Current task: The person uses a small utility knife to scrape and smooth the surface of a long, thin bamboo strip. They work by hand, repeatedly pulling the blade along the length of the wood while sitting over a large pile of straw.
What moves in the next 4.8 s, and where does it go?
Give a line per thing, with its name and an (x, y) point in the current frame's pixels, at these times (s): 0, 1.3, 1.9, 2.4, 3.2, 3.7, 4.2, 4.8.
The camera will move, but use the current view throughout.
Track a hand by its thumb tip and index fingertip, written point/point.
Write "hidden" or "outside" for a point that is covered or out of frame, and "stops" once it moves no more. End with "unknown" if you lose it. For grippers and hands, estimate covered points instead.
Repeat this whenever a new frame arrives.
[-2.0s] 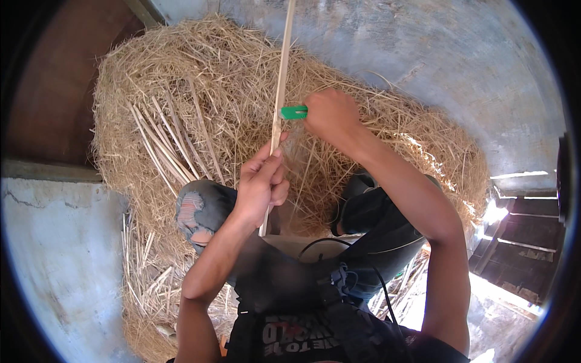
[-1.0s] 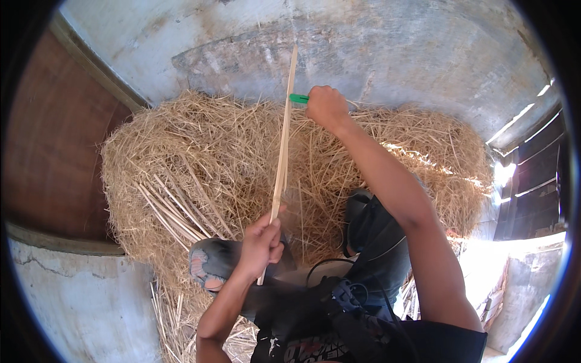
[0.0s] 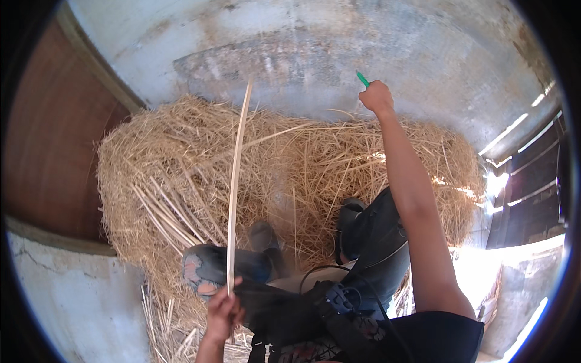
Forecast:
long thin bamboo strip: (233, 195) (248, 154) (242, 154) (249, 153) (271, 191) (231, 144) (248, 144) (248, 153)
green utility knife: (364, 81) (268, 169) (258, 168) (265, 136) (347, 79) (306, 100) (266, 168) (263, 157)
left hand: (232, 294)/(239, 280) (249, 191)/(247, 176) (249, 192)/(239, 179) (251, 201)/(243, 187) (238, 291)/(235, 273) (226, 209)/(237, 196) (249, 192)/(254, 180) (251, 198)/(255, 187)
right hand: (365, 93)/(371, 92) (278, 174)/(282, 173) (272, 165)/(276, 167) (278, 137)/(281, 140) (351, 93)/(354, 92) (308, 116)/(310, 114) (282, 172)/(283, 170) (277, 154)/(280, 156)

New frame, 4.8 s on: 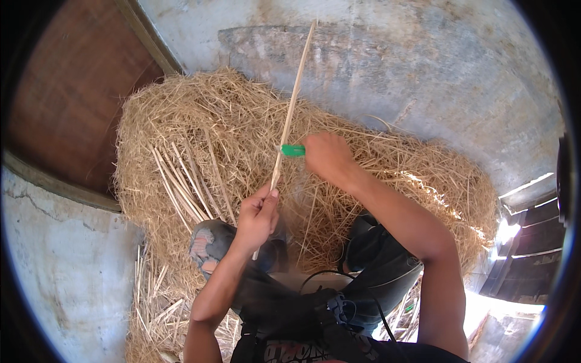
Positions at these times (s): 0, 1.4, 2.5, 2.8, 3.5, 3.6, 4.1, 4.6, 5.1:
long thin bamboo strip: (283, 143) (295, 191) (319, 125) (316, 126) (291, 135) (291, 135) (286, 132) (314, 143) (348, 184)
green utility knife: (296, 151) (403, 95) (340, 120) (337, 122) (311, 161) (310, 161) (306, 145) (351, 99) (445, 103)
left hand: (276, 192)/(282, 180) (249, 287)/(252, 270) (300, 185)/(304, 168) (293, 179)/(302, 167) (284, 174)/(288, 157) (283, 175)/(287, 158) (277, 177)/(283, 161) (296, 195)/(300, 178) (288, 231)/(296, 216)
right hand: (312, 151)/(314, 153) (399, 109)/(404, 108) (313, 132)/(317, 136) (310, 134)/(313, 143) (317, 167)/(322, 166) (321, 167)/(321, 164) (316, 145)/(318, 148) (362, 108)/(360, 109) (438, 113)/(441, 115)

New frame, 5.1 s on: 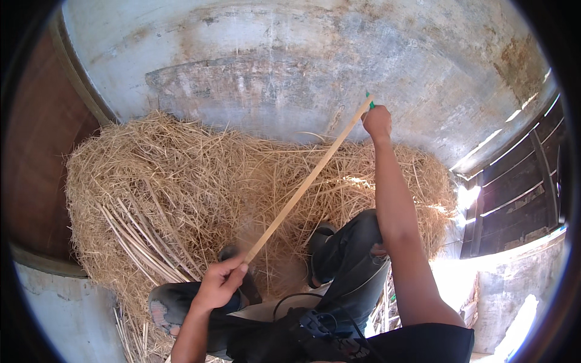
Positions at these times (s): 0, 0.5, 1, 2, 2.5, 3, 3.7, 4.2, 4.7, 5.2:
long thin bamboo strip: (289, 207) (228, 177) (223, 184) (237, 173) (222, 178) (242, 173) (248, 187) (275, 195) (244, 185) (222, 179)
green utility knife: (371, 103) (297, 127) (247, 216) (248, 188) (242, 206) (268, 180) (269, 152) (351, 99) (267, 176) (248, 215)
left hand: (244, 266)/(247, 249) (221, 228)/(235, 219) (215, 227)/(231, 222) (227, 231)/(239, 220) (221, 224)/(233, 217) (234, 234)/(244, 221) (238, 240)/(248, 228) (252, 249)/(259, 236) (234, 236)/(241, 222) (218, 229)/(226, 215)
right hand: (367, 115)/(369, 115) (290, 139)/(289, 121) (259, 215)/(218, 196) (257, 195)/(258, 188) (257, 203)/(254, 197) (274, 184)/(276, 182) (280, 160)/(281, 157) (339, 109)/(343, 100) (276, 180)/(247, 155) (260, 215)/(224, 184)

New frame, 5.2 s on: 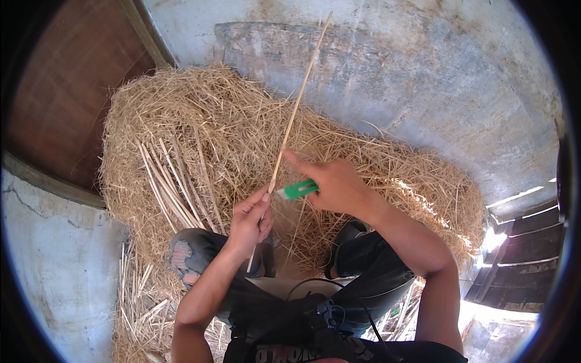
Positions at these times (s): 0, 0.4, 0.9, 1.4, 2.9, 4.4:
long thin bamboo strip: (284, 145) (293, 143) (305, 164) (342, 177) (304, 165) (296, 183)
green utility knife: (301, 189) (301, 186) (355, 112) (441, 113) (358, 134) (334, 133)
left hand: (266, 195)/(276, 183) (276, 199)/(277, 180) (281, 218)/(284, 198) (295, 231)/(303, 214) (284, 213)/(296, 195) (285, 218)/(296, 200)
right hand: (312, 192)/(287, 151) (307, 190)/(310, 183) (356, 122)/(359, 126) (435, 97)/(418, 98) (336, 146)/(345, 149) (345, 136)/(345, 137)

